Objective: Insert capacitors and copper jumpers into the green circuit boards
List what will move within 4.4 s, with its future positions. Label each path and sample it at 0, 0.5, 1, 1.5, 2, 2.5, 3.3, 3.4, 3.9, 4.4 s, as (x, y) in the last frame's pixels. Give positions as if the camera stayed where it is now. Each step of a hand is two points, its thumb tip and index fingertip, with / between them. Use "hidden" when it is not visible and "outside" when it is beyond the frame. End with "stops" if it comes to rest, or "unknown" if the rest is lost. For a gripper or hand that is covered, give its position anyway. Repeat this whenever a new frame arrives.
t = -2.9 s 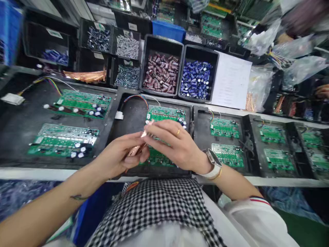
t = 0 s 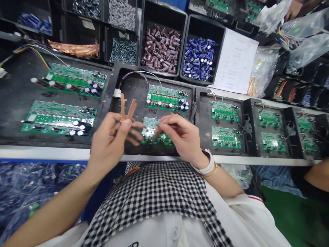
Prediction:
bunch of copper jumper strips: (126, 112) (148, 115) (167, 117) (215, 111) (219, 111) (222, 114) (228, 118) (226, 116) (226, 121) (224, 124)
copper jumper strip: hidden hidden hidden hidden hidden hidden (237, 122) (248, 121) (232, 130) (227, 132)
right hand: (161, 128)/(155, 129) (159, 138)/(154, 140) (183, 130)/(181, 129) (226, 104)/(220, 107) (229, 114)/(226, 110) (229, 109)/(223, 108) (247, 119)/(245, 120) (251, 120)/(247, 122) (240, 134)/(232, 132) (234, 133)/(226, 133)

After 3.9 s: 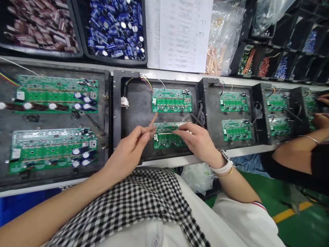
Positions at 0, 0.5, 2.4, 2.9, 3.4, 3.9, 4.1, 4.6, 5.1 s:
black tray with two green circuit boards: (158, 118) (158, 118) (149, 148) (105, 138) (50, 134) (15, 133) stops
copper jumper strip: (167, 133) (167, 133) (162, 151) (125, 145) (89, 148) (64, 152) stops
small dark capacitors: hidden hidden hidden hidden hidden outside outside outside (23, 76)
left hand: (150, 134)/(152, 138) (153, 137)/(154, 140) (127, 170)/(125, 171) (68, 184)/(68, 176) outside outside outside outside/(8, 42) (22, 73)/(20, 70)

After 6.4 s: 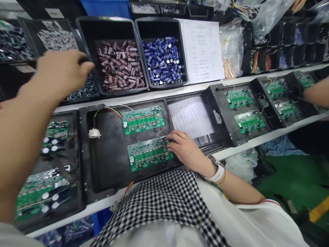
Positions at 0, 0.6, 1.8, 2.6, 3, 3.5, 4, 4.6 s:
handful of blue capacitors: hidden hidden (167, 44) (124, 141) (150, 145) (150, 148) (151, 146) (149, 146)
left hand: (105, 67)/(99, 52) (175, 74)/(174, 57) (173, 45)/(170, 39) (134, 123)/(134, 126) (151, 134)/(153, 133) (147, 130)/(153, 135) (152, 134)/(156, 132) (150, 133)/(151, 134)
right hand: (168, 146)/(166, 148) (173, 138)/(165, 139) (170, 141)/(167, 144) (163, 116)/(157, 115) (156, 117)/(155, 116) (151, 130)/(146, 123) (159, 123)/(157, 124) (155, 129)/(150, 124)

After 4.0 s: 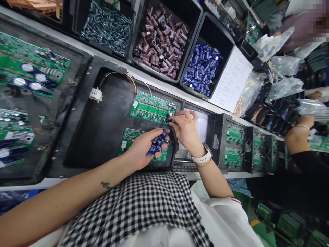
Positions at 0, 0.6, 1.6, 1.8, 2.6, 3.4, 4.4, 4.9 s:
handful of blue capacitors: (158, 143) (155, 141) (155, 143) (156, 143) (150, 161) (149, 166) (145, 185) (149, 188)
left hand: (165, 130)/(169, 131) (164, 129)/(163, 130) (162, 131)/(164, 133) (163, 131)/(168, 131) (158, 151)/(163, 153) (157, 153)/(157, 161) (155, 171)/(159, 181) (156, 185)/(164, 185)
right hand: (171, 122)/(168, 121) (169, 128)/(166, 120) (176, 119)/(171, 117) (176, 123)/(174, 117) (177, 123)/(177, 124) (162, 159)/(158, 147) (163, 173)/(160, 161) (165, 163)/(161, 158)

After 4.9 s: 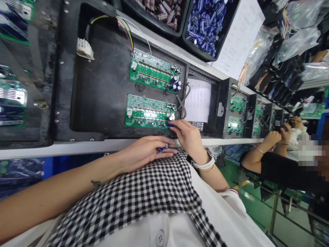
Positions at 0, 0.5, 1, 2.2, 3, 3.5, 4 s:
handful of blue capacitors: (161, 148) (159, 141) hidden (169, 130) hidden hidden hidden
left hand: (167, 145)/(175, 144) (165, 131)/(165, 144) (172, 139)/(177, 142) (169, 133)/(169, 132) (189, 19)/outside unknown
right hand: (172, 127)/(168, 124) (170, 134)/(166, 123) (179, 124)/(174, 120) (175, 127)/(175, 119) (183, 130)/(182, 124) (180, 128)/(180, 125) (177, 129)/(176, 128)

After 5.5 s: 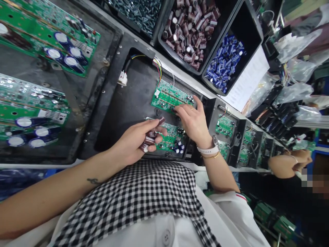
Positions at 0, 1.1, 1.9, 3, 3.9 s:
handful of brown capacitors: (152, 136) (147, 133) (143, 132) (184, 152) (224, 150)
brown capacitor: hidden hidden hidden (210, 128) (231, 131)
left hand: (161, 123)/(164, 125) (153, 117)/(155, 127) (148, 122)/(153, 119) (186, 143)/(192, 141) (227, 147)/(230, 147)
right hand: (179, 113)/(172, 110) (167, 110)/(160, 104) (159, 104)/(154, 102) (213, 132)/(209, 127) (231, 132)/(228, 130)

